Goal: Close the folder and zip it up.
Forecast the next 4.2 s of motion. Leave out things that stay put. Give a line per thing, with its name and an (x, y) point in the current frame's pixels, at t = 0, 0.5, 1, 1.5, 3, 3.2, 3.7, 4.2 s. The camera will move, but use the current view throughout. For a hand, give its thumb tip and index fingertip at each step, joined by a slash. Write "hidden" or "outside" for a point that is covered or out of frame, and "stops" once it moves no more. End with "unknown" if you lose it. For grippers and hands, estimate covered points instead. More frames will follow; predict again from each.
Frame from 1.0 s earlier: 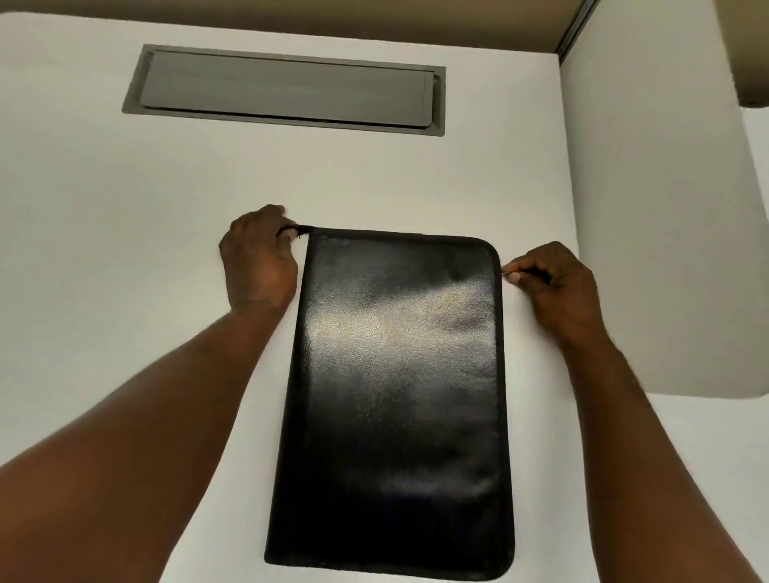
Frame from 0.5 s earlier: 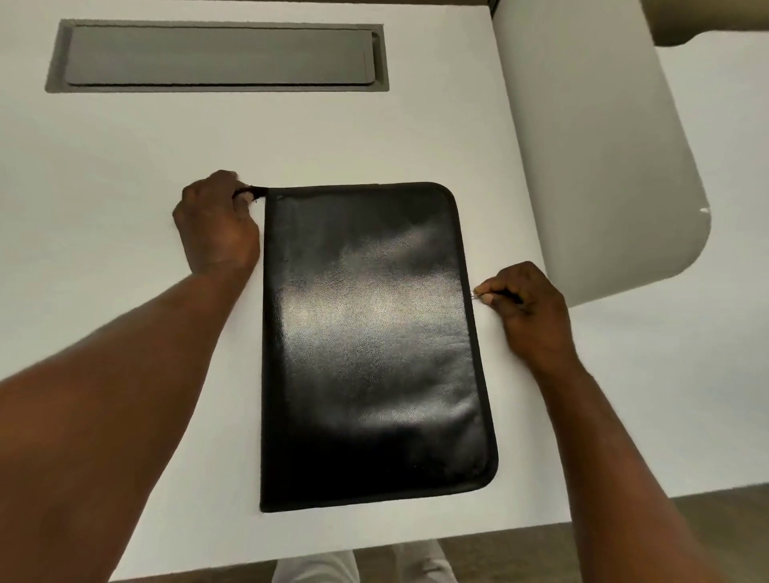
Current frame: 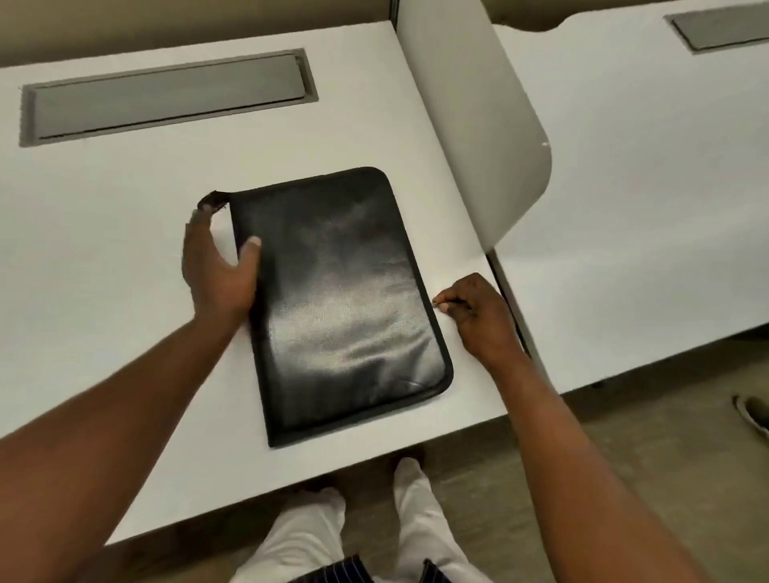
black leather zip folder: (336, 301) (336, 311) (343, 328) (360, 332) (343, 335) (335, 337) (352, 243) (366, 231)
left hand: (264, 256)/(224, 225) (319, 444)/(271, 385) (311, 449)/(265, 389) (307, 462)/(280, 402) (253, 369)/(253, 368) (250, 370)/(251, 363) (276, 284)/(272, 272) (300, 263)/(299, 258)
right hand: (446, 309)/(437, 306) (464, 375)/(455, 374) (460, 421)/(455, 423) (347, 472)/(346, 455) (432, 328)/(441, 340) (427, 327)/(428, 343) (441, 234)/(439, 252) (453, 237)/(451, 239)

